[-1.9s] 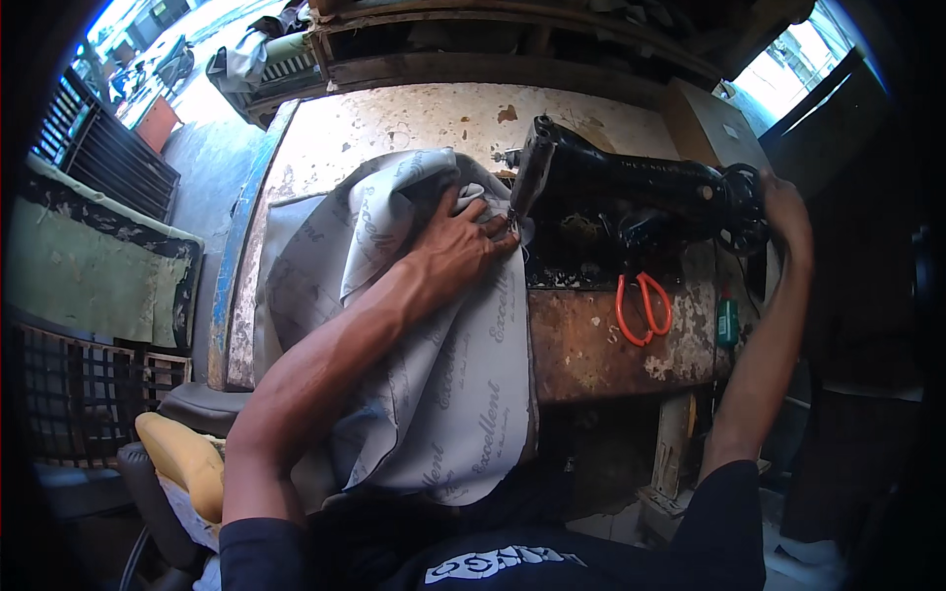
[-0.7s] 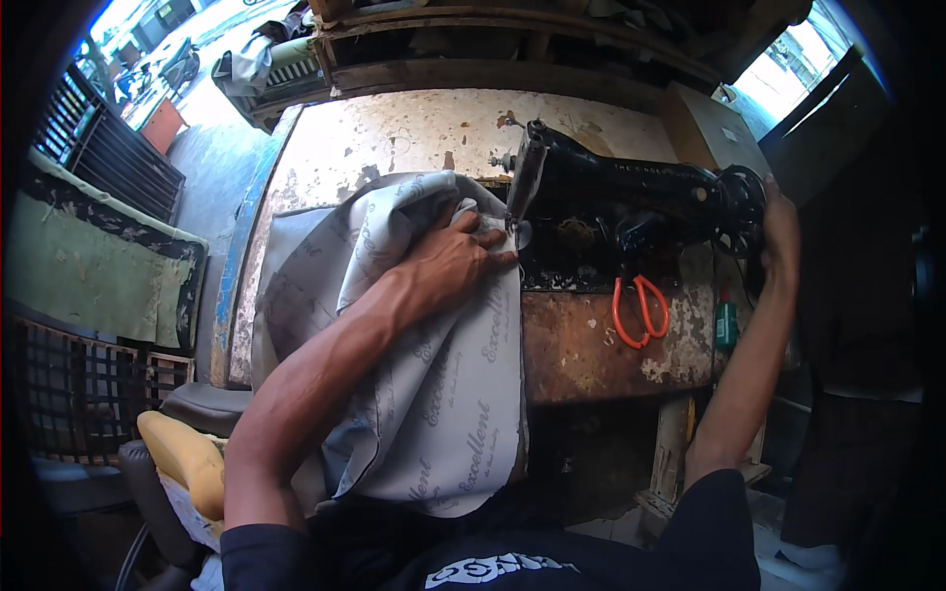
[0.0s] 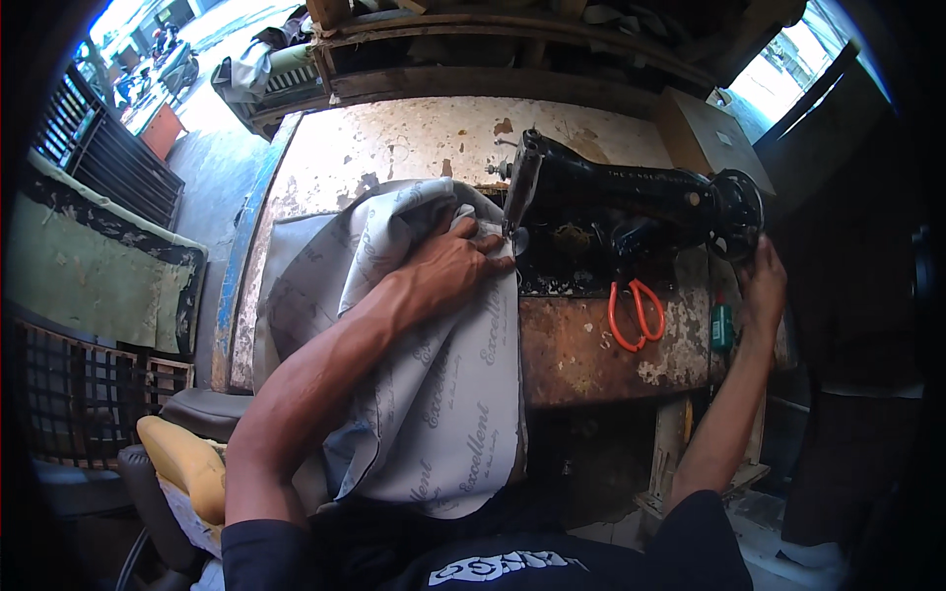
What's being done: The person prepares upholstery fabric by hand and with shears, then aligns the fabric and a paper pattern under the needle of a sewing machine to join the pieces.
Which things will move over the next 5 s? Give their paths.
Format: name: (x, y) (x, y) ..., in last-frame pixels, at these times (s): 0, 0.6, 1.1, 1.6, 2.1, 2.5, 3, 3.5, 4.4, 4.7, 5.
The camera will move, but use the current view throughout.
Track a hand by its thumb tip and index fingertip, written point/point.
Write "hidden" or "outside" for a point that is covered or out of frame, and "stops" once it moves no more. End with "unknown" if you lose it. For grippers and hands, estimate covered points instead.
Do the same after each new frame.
grey-brown vinyl upholstery cover with printed backing: (402, 346) (398, 347) (402, 349) (410, 338) (411, 312) (415, 331) (402, 340) (427, 364) (414, 343) (409, 342) (404, 342)
left hand: (476, 265)/(515, 262) (474, 268)/(509, 262) (481, 272)/(517, 270) (483, 255)/(516, 259) (463, 260)/(501, 259) (467, 312)/(501, 294) (478, 300)/(501, 277) (480, 307)/(502, 283) (494, 345)/(502, 290) stops
right hand: (760, 236)/(748, 229) (534, 188)/(534, 187) (493, 206)/(494, 204) (527, 179)/(511, 167) (522, 190)/(514, 186) (482, 472)/(502, 457) (458, 470)/(481, 456) (499, 525)/(481, 498) (528, 208)/(522, 216) (507, 216)/(506, 232) (482, 202)/(495, 196)

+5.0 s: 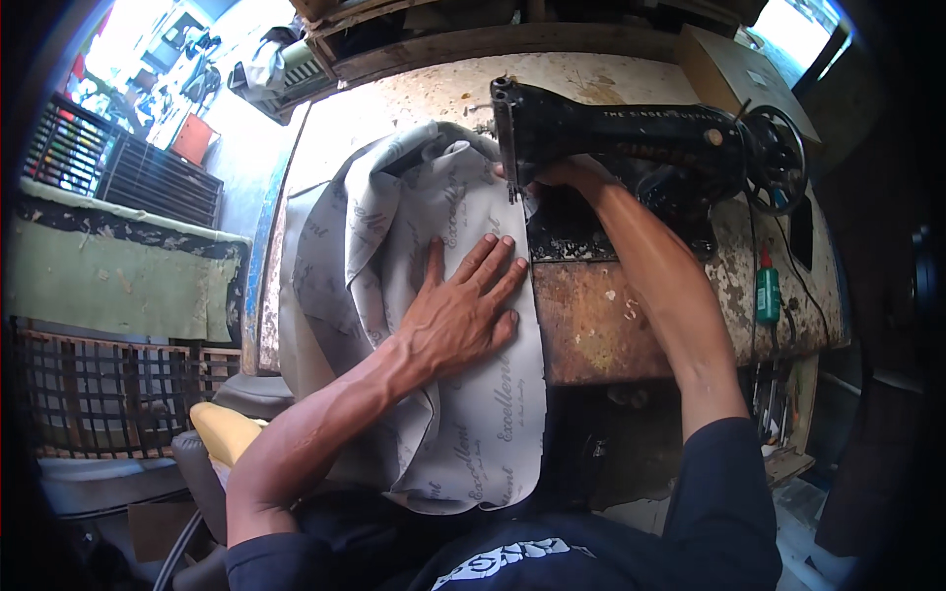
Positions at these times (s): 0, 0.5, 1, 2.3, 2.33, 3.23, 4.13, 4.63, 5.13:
grey-brown vinyl upholstery cover with printed backing: (420, 313) (416, 301) (414, 276) (416, 279) (415, 279) (408, 270) (411, 270) (410, 265) (412, 254)
left hand: (504, 313)/(516, 257) (500, 289)/(515, 235) (499, 252)/(519, 207) (500, 309)/(518, 261) (500, 309)/(517, 260) (514, 324)/(524, 270) (510, 293)/(525, 242) (505, 258)/(524, 216) (498, 239)/(514, 212)
right hand: (491, 163)/(507, 156) (497, 148)/(506, 127) (505, 117)/(497, 91) (502, 385)/(521, 393) (503, 384)/(521, 394) (506, 124)/(504, 128) (509, 107)/(502, 107) (501, 85)/(511, 91) (506, 93)/(509, 86)

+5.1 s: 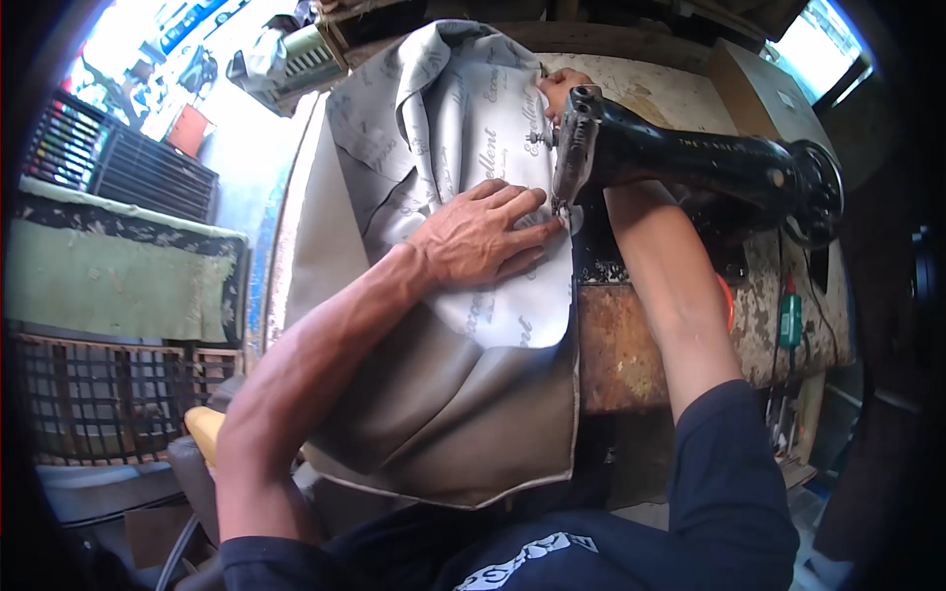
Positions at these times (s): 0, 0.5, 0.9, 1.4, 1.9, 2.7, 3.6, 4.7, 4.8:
grey-brown vinyl upholstery cover with printed backing: (436, 266) (437, 286) (450, 289) (451, 277) (437, 271) (429, 268) (433, 243) (443, 246) (441, 245)
left hand: (539, 257)/(556, 228) (469, 380)/(466, 298) (486, 430)/(471, 417) (541, 320)/(550, 265) (549, 330)/(555, 270) unknown
right hand: (538, 95)/(539, 88) (576, 305)/(564, 259) (553, 358)/(543, 344) (566, 376)/(556, 362) (567, 156)/(563, 162) (546, 122)/(538, 126) (526, 102)/(538, 99) (488, 418)/(495, 371) (483, 419)/(492, 367)

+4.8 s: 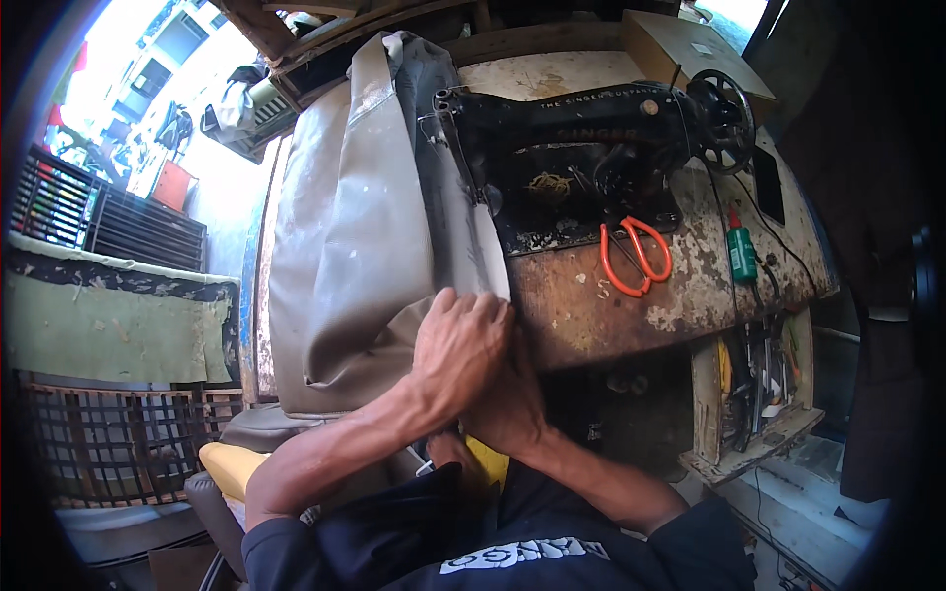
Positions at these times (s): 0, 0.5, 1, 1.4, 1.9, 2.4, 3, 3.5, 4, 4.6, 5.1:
grey-brown vinyl upholstery cover with printed backing: (384, 244) (381, 243) (374, 244) (381, 244) (382, 243) (381, 236) (376, 239) (382, 227) (394, 233) (389, 226) (386, 238)
left hand: (494, 327)/(499, 310) (485, 333)/(492, 312) (489, 340)/(493, 324) (506, 385)/(512, 358) (489, 373)/(498, 350) (478, 338)/(493, 306) (437, 294)/(465, 266) (475, 327)/(475, 308) (446, 300)/(447, 276) (417, 310)/(416, 285) (417, 309)/(415, 280)
right hand: (450, 398)/(450, 347) (485, 398)/(479, 374) (501, 162)/(497, 173) (513, 242)/(503, 225) (523, 327)/(496, 310) (513, 345)/(506, 328) (502, 317)/(504, 269) (483, 264)/(456, 229) (505, 331)/(491, 300) (503, 342)/(492, 313) (504, 339)/(494, 313)

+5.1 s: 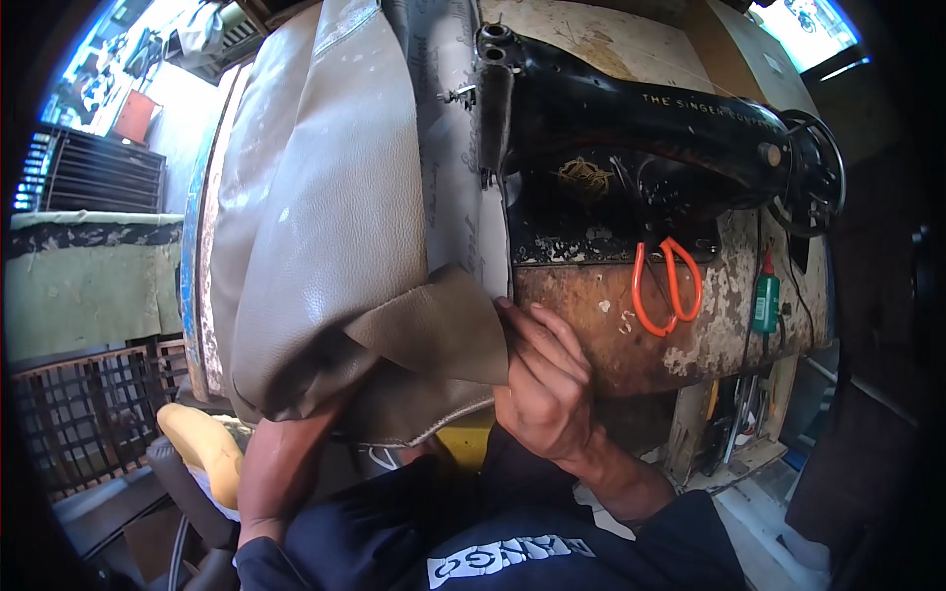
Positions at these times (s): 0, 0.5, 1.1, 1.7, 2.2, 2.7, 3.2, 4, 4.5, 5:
grey-brown vinyl upholstery cover with printed backing: (355, 222) (356, 218) (337, 191) (341, 178) (337, 166) (322, 149) (342, 161) (355, 167) (350, 156) (349, 138)
left hand: (393, 320)/(392, 278) (396, 286)/(394, 242) (417, 218)/(413, 178) (421, 182)/(415, 142) (419, 162)/(414, 123) (468, 266)/(463, 215) (425, 276)/(469, 258) (405, 280)/(469, 276) (469, 285)/(447, 205) (456, 243)/(430, 154)
right hand: (501, 368)/(492, 335) (506, 342)/(493, 302) (491, 299)/(490, 259) (493, 265)/(491, 228) (490, 247)/(488, 214) (511, 239)/(509, 223) (514, 269)/(509, 256) (531, 301)/(514, 275) (518, 272)/(513, 256) (512, 239)/(499, 222)

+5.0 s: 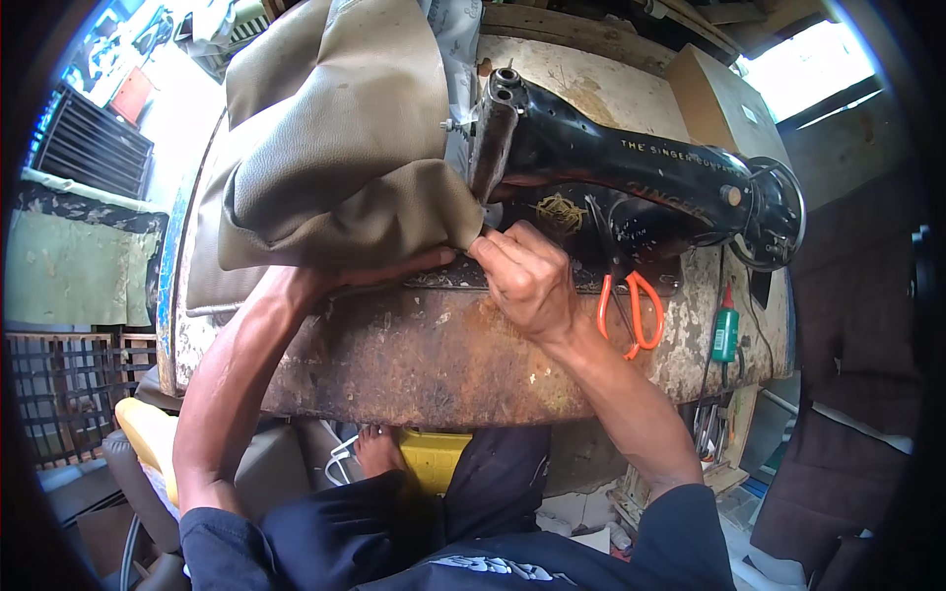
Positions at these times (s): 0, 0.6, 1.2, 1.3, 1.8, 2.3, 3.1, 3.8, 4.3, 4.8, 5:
grey-brown vinyl upholstery cover with printed backing: (352, 151) (349, 135) (351, 129) (350, 133) (344, 137) (343, 129) (336, 123) (333, 117) (333, 133) (336, 116) (333, 111)
left hand: (438, 263)/(423, 177) (422, 275)/(399, 226) (436, 258)/(460, 221) (436, 260)/(463, 226) (435, 259)/(465, 231) (433, 243)/(458, 219) (437, 227)/(456, 208) (437, 232)/(461, 216) (436, 252)/(459, 230) (438, 222)/(459, 206) (436, 216)/(459, 200)
right hand: (491, 264)/(480, 247) (493, 249)/(494, 250) (488, 263)/(481, 240) (487, 261)/(481, 242) (512, 232)/(515, 217) (521, 179)/(512, 185) (514, 142)/(502, 118) (542, 124)/(525, 114) (536, 125)/(513, 115) (502, 158)/(501, 117) (497, 137)/(506, 101)

